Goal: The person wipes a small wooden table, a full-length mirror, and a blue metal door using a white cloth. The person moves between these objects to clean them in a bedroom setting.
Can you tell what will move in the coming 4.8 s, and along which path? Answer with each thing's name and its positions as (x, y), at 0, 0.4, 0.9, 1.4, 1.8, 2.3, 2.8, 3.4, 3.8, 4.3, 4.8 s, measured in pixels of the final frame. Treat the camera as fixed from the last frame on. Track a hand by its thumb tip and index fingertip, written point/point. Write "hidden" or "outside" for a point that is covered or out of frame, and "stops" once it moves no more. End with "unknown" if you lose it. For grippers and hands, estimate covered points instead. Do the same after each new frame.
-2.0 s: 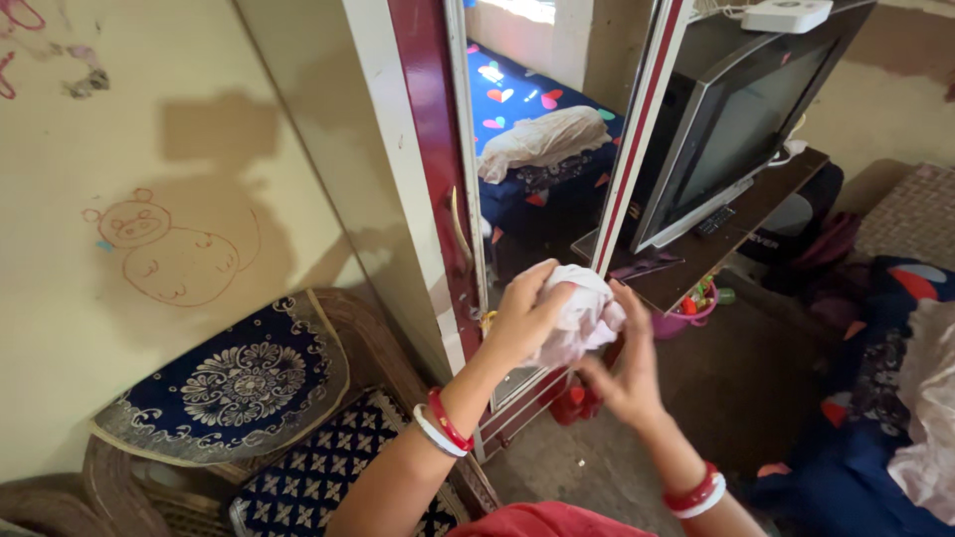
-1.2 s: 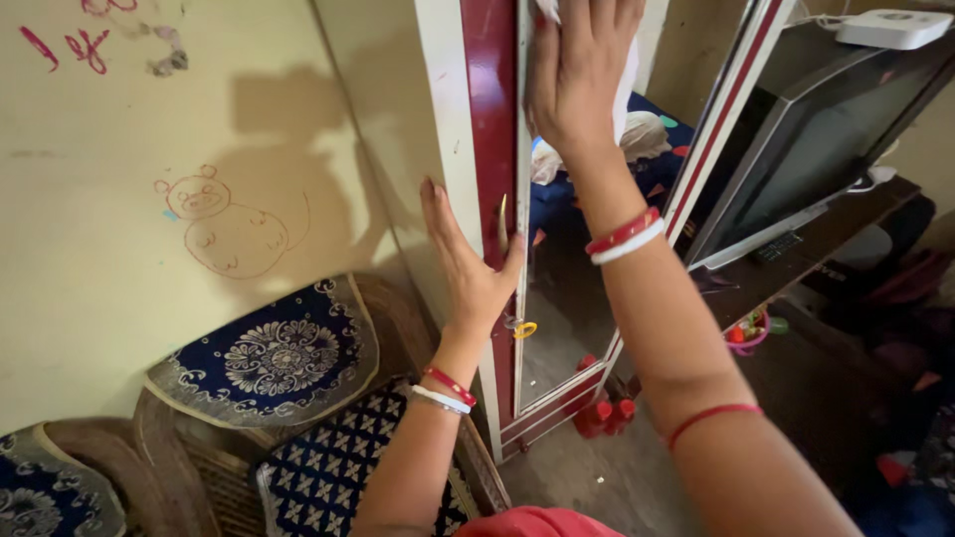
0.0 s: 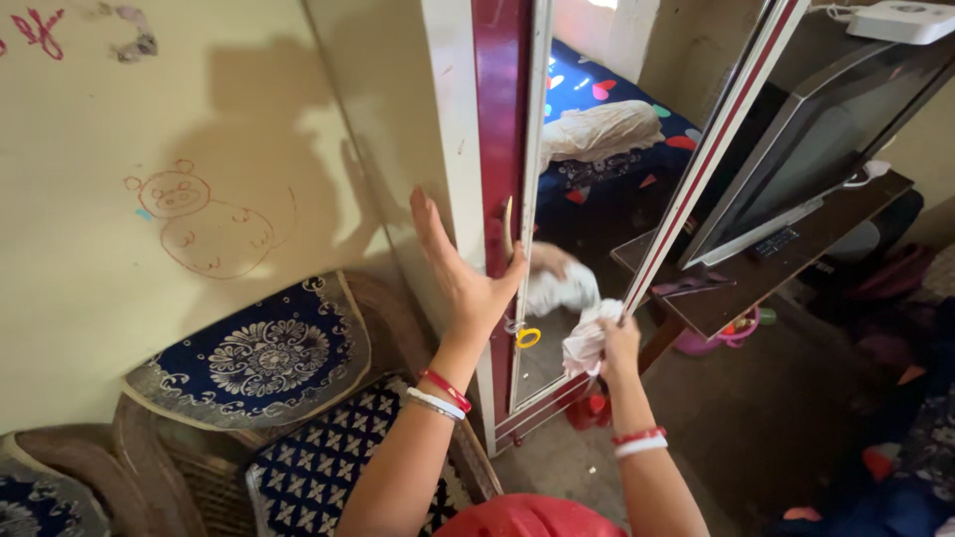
white cloth: (591, 339) (572, 257) (547, 291) (534, 307) (563, 302) (513, 301) (560, 381) (518, 342) (519, 368) (610, 407) (541, 443)
left hand: (517, 244)/(426, 201) (531, 267)/(439, 207) (502, 299)/(442, 236) (486, 299)/(449, 243) (484, 300)/(449, 241) (411, 307)/(413, 252) (436, 322)/(444, 269) (444, 337)/(447, 280) (451, 336)/(451, 281) (462, 356)/(468, 336) (537, 418)/(545, 407)
right hand: (606, 315)/(611, 301) (522, 296)/(544, 258) (526, 305)/(560, 278) (526, 329)/(530, 303) (584, 314)/(596, 277) (462, 310)/(497, 292) (565, 392)/(581, 368) (466, 347)/(508, 336) (482, 374)/(506, 358) (621, 413)/(616, 400) (592, 411)/(584, 394)

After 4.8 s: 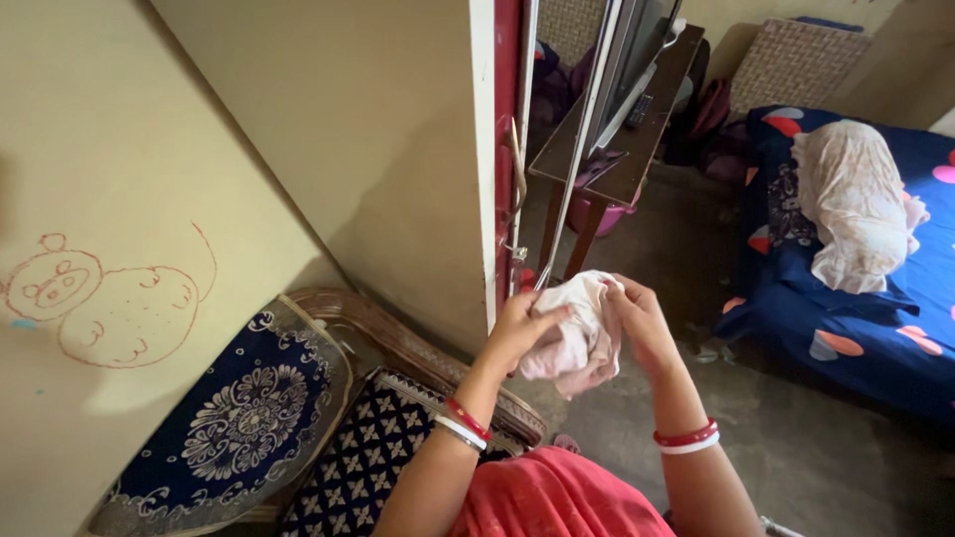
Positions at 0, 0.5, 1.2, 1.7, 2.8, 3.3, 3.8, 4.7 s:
white cloth: (577, 331) (604, 255) (539, 181) (553, 167) (553, 246) (516, 334) (531, 192) (528, 316)
left hand: (569, 312)/(566, 303) (608, 327)/(585, 273) (579, 241)/(547, 197) (572, 248)/(543, 204) (539, 327)/(533, 300) (539, 328)/(531, 300) (518, 328)/(502, 301) (553, 345)/(544, 321)
right hand: (606, 283)/(589, 276) (631, 239)/(606, 215) (530, 193)/(547, 167) (549, 166)/(564, 151) (543, 253)/(556, 241) (512, 325)/(517, 314) (521, 235)/(522, 201) (518, 331)/(527, 310)

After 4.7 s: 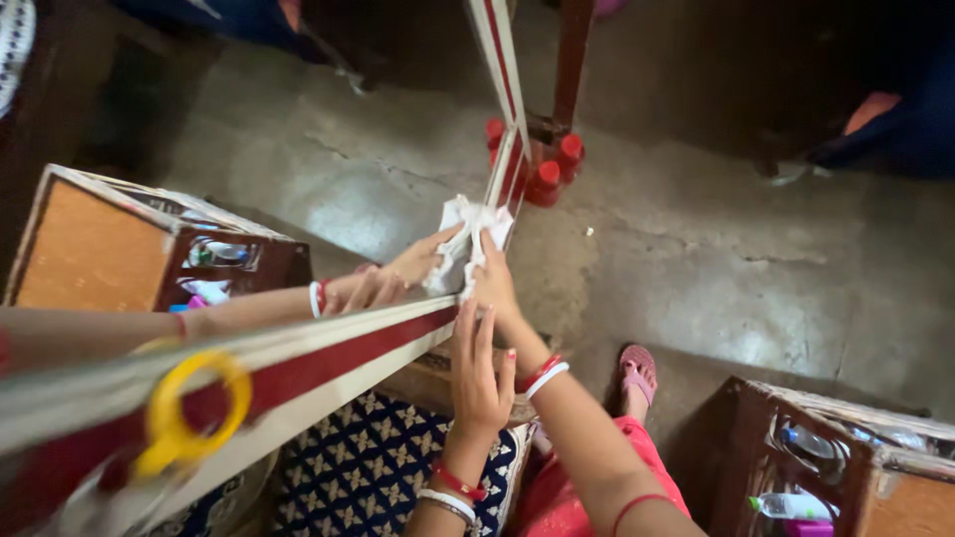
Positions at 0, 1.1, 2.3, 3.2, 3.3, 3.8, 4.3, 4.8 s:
white cloth: (486, 236) (516, 232) (485, 336) outside outside hidden hidden hidden
left hand: (510, 348)/(488, 304) (510, 242)/(516, 195) (544, 340)/(539, 308) outside outside unknown
right hand: (475, 266)/(483, 226) (504, 241)/(504, 236) (498, 318)/(483, 323) outside outside unknown

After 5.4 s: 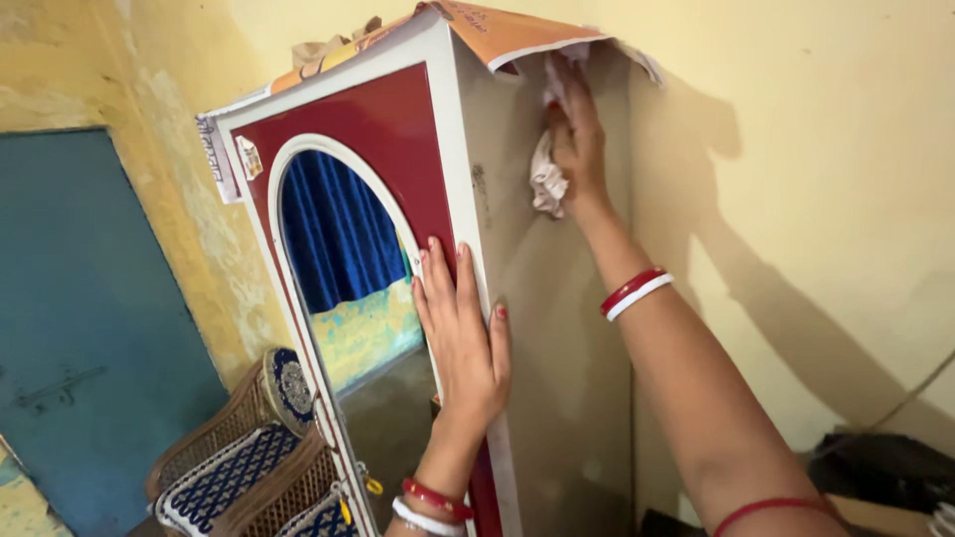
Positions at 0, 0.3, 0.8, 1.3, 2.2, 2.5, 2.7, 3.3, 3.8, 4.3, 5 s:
white cloth: (552, 149) (592, 134) (620, 241) (681, 142) (567, 84) (613, 94) (628, 109) (507, 74) (472, 192) (605, 223) (636, 308)
left hand: (498, 304)/(458, 246) (497, 308)/(459, 249) (499, 309)/(461, 251) (488, 261)/(532, 188) (530, 165)/(511, 75) (528, 163)/(509, 65) (528, 168)/(510, 76) (527, 212)/(525, 139) (507, 313)/(504, 254) (512, 345)/(485, 285) (509, 355)/(486, 298)
right hand: (555, 112)/(562, 63) (599, 95)/(609, 59) (621, 216)/(619, 195) (712, 111)/(723, 65) (572, 65)/(569, 16) (611, 74)/(622, 32) (629, 97)/(633, 68) outside (477, 129)/(482, 64) (607, 213)/(613, 179) (632, 302)/(636, 285)

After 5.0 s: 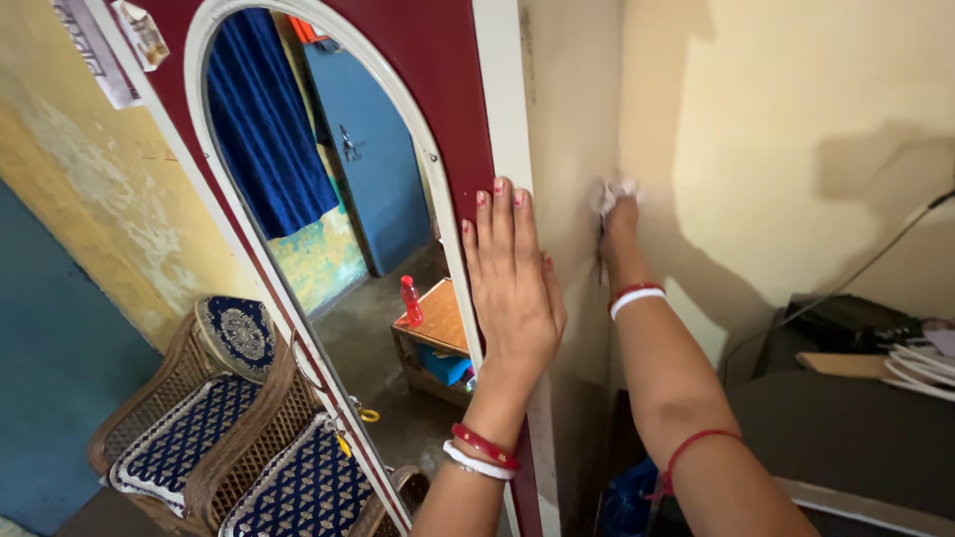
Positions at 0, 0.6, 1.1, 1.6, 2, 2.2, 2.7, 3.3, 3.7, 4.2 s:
white cloth: (612, 204) (572, 197) (589, 378) (593, 457) (605, 253) (616, 259) (608, 408) (593, 467) (581, 396) outside
left hand: (538, 257)/(517, 194) (537, 290)/(518, 201) (576, 389)/(564, 344) (565, 404)/(551, 371) (568, 409)/(555, 377) (570, 413)/(559, 380) (574, 422)/(566, 387) (576, 415)/(567, 378) (562, 473)/(537, 399) outside
right hand: (609, 198)/(611, 180) (528, 201)/(566, 130) (567, 421)/(579, 377) (594, 436)/(576, 410) (595, 265)/(603, 222) (611, 245)/(614, 214) (597, 402)/(583, 383) (572, 444)/(583, 411) (555, 434)/(576, 385) outside/(465, 497)

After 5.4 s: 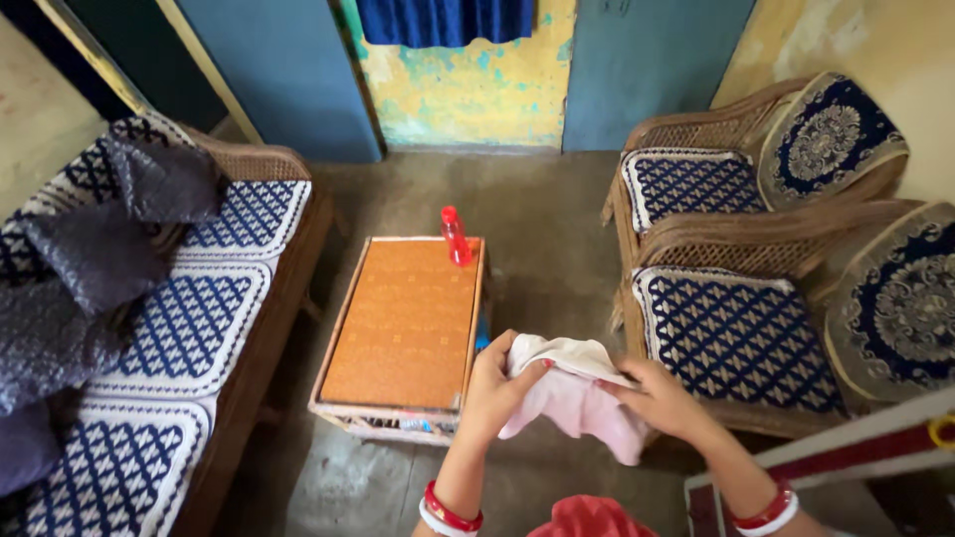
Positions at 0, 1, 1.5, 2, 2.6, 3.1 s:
white cloth: (570, 392) (618, 169) (602, 29) outside outside outside
left hand: (548, 364)/(540, 354) (614, 146)/(587, 114) (604, 21)/(602, 23) outside outside outside
right hand: (603, 386)/(599, 372) (635, 178)/(628, 168) (632, 23)/(631, 10) outside outside outside

